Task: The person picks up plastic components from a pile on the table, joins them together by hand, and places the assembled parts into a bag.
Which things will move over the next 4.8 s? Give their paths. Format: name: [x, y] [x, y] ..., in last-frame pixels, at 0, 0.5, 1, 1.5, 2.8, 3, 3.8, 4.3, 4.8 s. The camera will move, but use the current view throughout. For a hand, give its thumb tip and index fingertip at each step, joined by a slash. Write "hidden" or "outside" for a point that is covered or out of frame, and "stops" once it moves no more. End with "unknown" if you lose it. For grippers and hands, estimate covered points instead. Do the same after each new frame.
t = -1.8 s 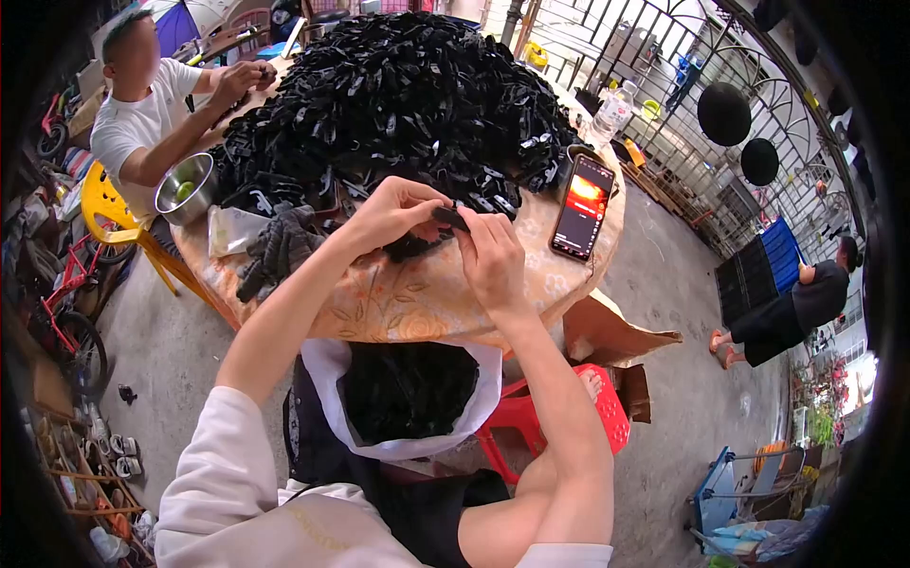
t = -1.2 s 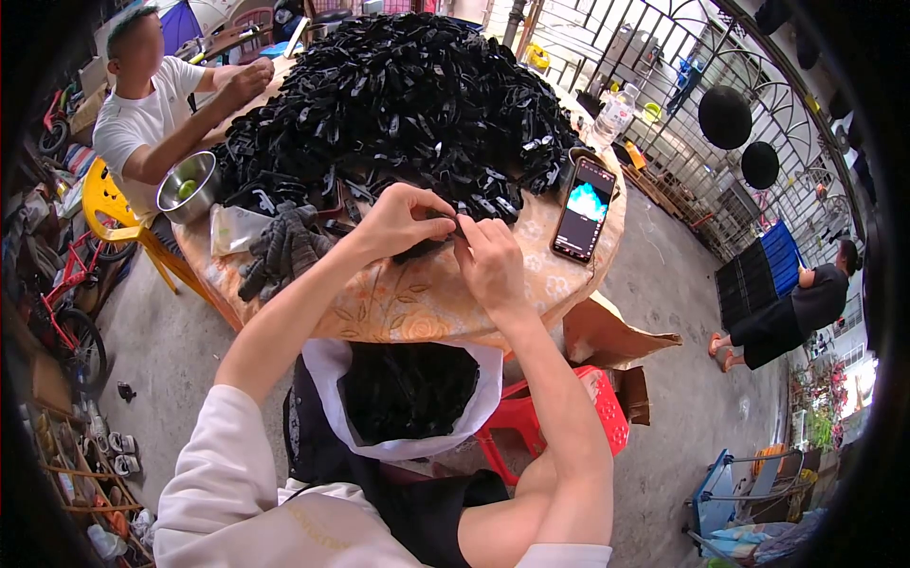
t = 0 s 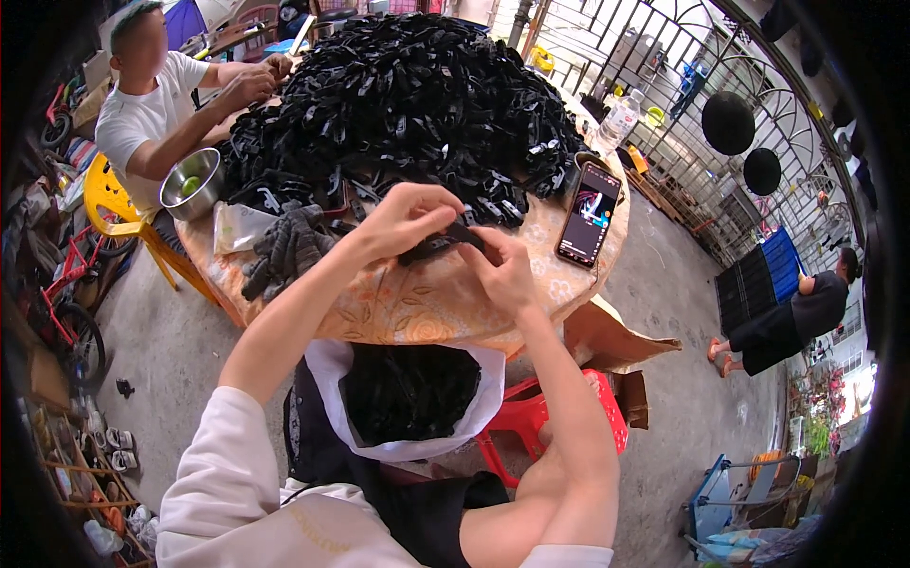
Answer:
black plastic clip: [464, 234] [457, 262] [456, 329] [457, 333] hidden hidden hidden hidden hidden
left hand: [451, 214]/[458, 212] [395, 179]/[398, 166] [388, 194]/[386, 181] [388, 174]/[386, 165] [396, 176]/[399, 158] [396, 179]/[400, 162] stops
right hand: [461, 249]/[462, 234] [467, 274]/[460, 270] [459, 322]/[462, 318] [460, 325]/[460, 316] [533, 261]/[540, 275] stops

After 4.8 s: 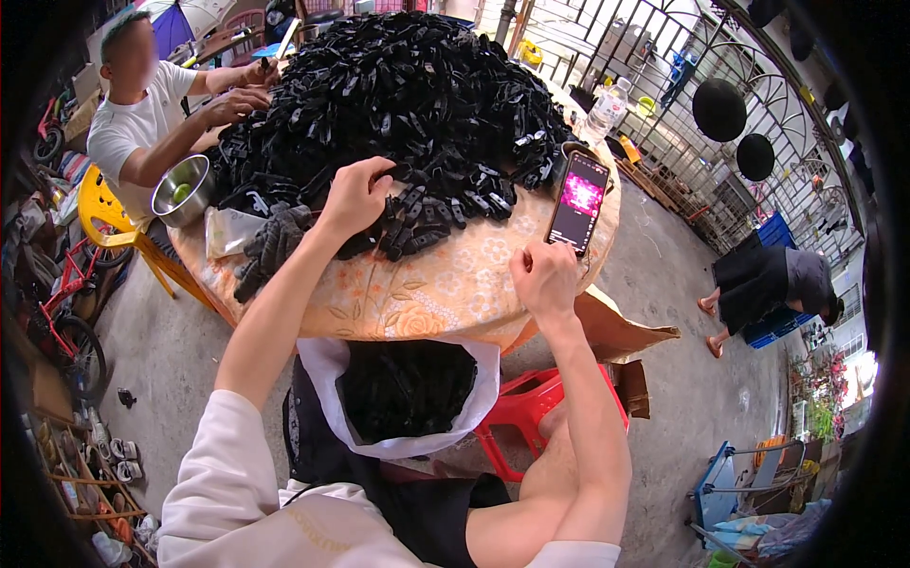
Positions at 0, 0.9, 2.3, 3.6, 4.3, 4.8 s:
left hand: [387, 179]/[390, 166] [383, 176]/[392, 165] [408, 204]/[407, 170] [428, 215]/[436, 199] [442, 227]/[448, 210] [442, 225]/[443, 211]
right hand: [520, 251]/[529, 262] [489, 243]/[497, 228] [462, 221]/[465, 213] [467, 222]/[471, 199] [453, 240]/[455, 215] [454, 225]/[456, 218]

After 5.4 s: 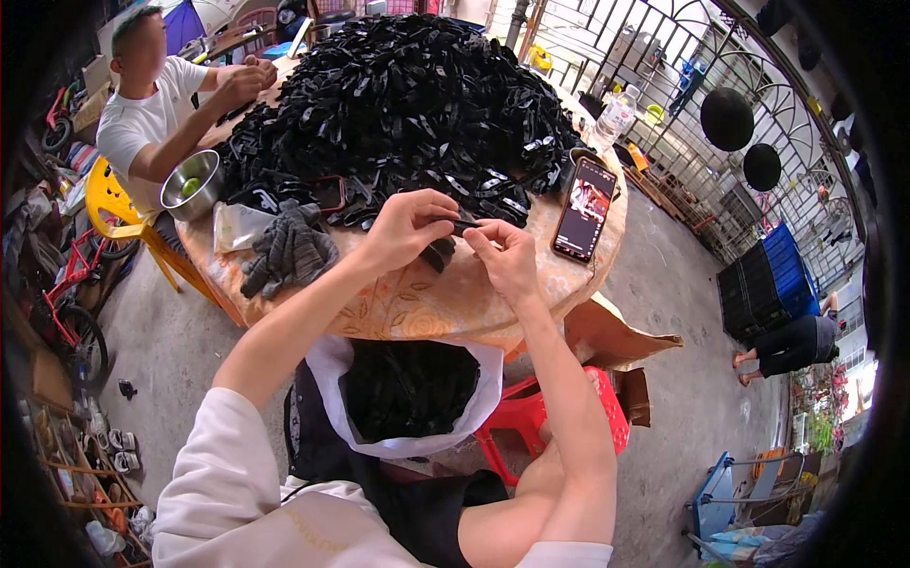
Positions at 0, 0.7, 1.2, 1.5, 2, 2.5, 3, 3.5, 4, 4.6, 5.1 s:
black plastic clip: [462, 224] [456, 223] [455, 225] [455, 227] [458, 232] [455, 227] [441, 238] hidden hidden hidden hidden
black plastic clip: hidden hidden hidden hidden hidden hidden hidden hidden [399, 178] [449, 220] [447, 221]
left hand: [451, 226]/[456, 212] [446, 225]/[453, 203] [445, 228]/[457, 207] [450, 230]/[456, 212] [444, 231]/[453, 213] [442, 214]/[452, 206] [393, 198]/[391, 179] [402, 211]/[413, 190] [397, 185]/[399, 166] [445, 220]/[458, 199] [443, 221]/[453, 206]
right hand: [465, 233]/[469, 232] [459, 242]/[468, 219] [458, 240]/[467, 225] [462, 237]/[466, 224] [458, 240]/[462, 230] [475, 233]/[469, 225] [449, 270]/[445, 262] [446, 259]/[446, 237] [476, 224]/[469, 218] [475, 224]/[467, 216] [464, 224]/[460, 216]

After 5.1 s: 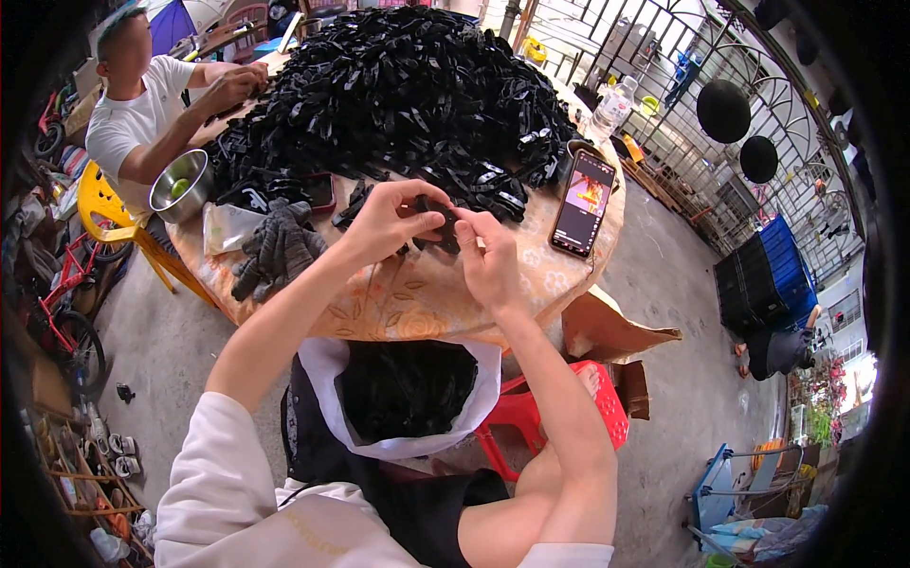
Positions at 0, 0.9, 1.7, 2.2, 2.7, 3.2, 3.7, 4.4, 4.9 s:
black plastic clip: [442, 217] [448, 229] [456, 230] [441, 337] hidden hidden hidden hidden hidden
black plastic clip: hidden hidden hidden hidden [448, 242] [464, 232] [453, 228] [478, 221] [456, 215]
left hand: [438, 217]/[449, 202] [447, 237]/[452, 216] [448, 230]/[450, 215] [395, 183]/[403, 171] [414, 222]/[428, 211] [383, 172]/[385, 144] [394, 171]/[387, 159] [415, 169]/[413, 174] [444, 198]/[451, 199]
right hand: [460, 220]/[456, 211] [439, 247]/[454, 223] [444, 241]/[452, 220] [446, 273]/[444, 273] [446, 254]/[448, 227] [455, 242]/[460, 225] [445, 239]/[451, 219] [467, 229]/[474, 211] [455, 225]/[458, 205]

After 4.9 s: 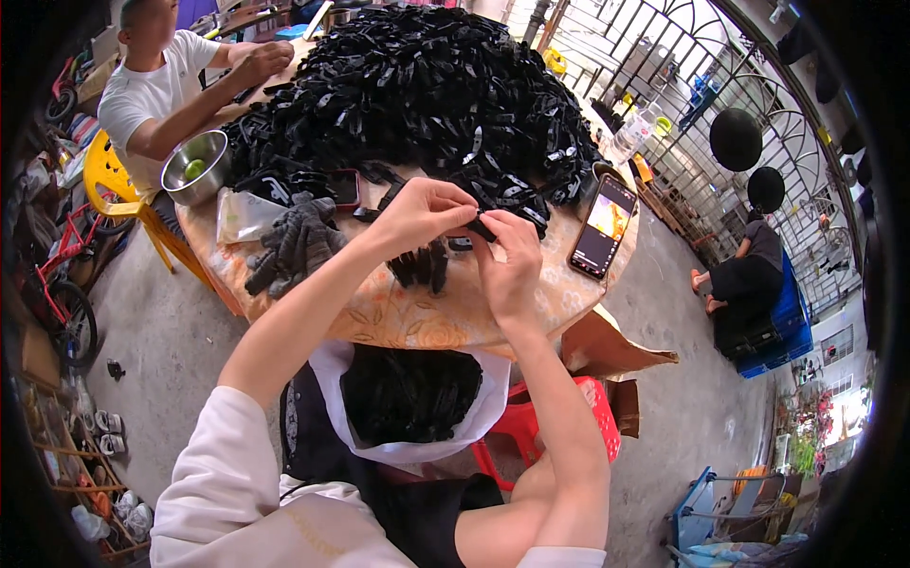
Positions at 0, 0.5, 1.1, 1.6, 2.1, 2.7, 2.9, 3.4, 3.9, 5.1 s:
black plastic clip: [481, 226] [477, 216] [477, 221] [466, 317] hidden hidden hidden hidden hidden hidden
black plastic clip: hidden hidden hidden hidden [464, 238] [458, 237] [457, 237] [479, 236] [480, 233] [479, 251]
black plastic clip half: hidden hidden hidden hidden hidden [430, 170] [427, 172] [428, 188] hidden hidden
left hand: [472, 208]/[477, 209] [466, 214]/[474, 199] [467, 212]/[474, 208] [449, 214]/[452, 203] [447, 223]/[451, 210] [440, 171]/[439, 167] [436, 177]/[444, 167] [448, 184]/[449, 186] [469, 219]/[481, 220] [480, 262]/[490, 249]
right hand: [479, 235]/[485, 216] [480, 226]/[489, 213] [484, 226]/[480, 219] [464, 279]/[467, 292] [450, 300]/[461, 312] [472, 257]/[475, 236] [467, 254]/[472, 239] [488, 243]/[500, 236] [486, 244]/[497, 229] [472, 261]/[484, 246]

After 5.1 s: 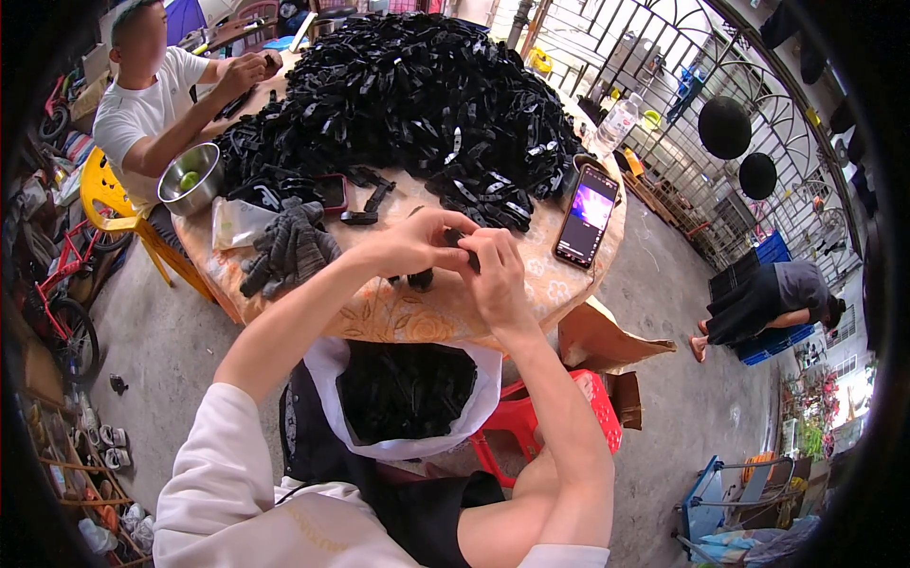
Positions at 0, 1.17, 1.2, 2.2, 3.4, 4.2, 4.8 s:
black plastic clip: [464, 247] [454, 223] [454, 223] [457, 223] [431, 324] [430, 336] [430, 336]
black plastic clip half: hidden hidden hidden hidden [447, 228] [426, 214] [419, 187]
left hand: [465, 257]/[474, 244] [453, 234]/[466, 216] [453, 234]/[466, 216] [452, 222]/[461, 213] [424, 218]/[423, 205] [409, 218]/[414, 200] [406, 191]/[415, 173]
right hand: [456, 257]/[466, 241] [471, 235]/[473, 227] [471, 235]/[473, 228] [465, 241]/[471, 232] [456, 299]/[449, 301] [439, 263]/[434, 238] [395, 291]/[389, 271]

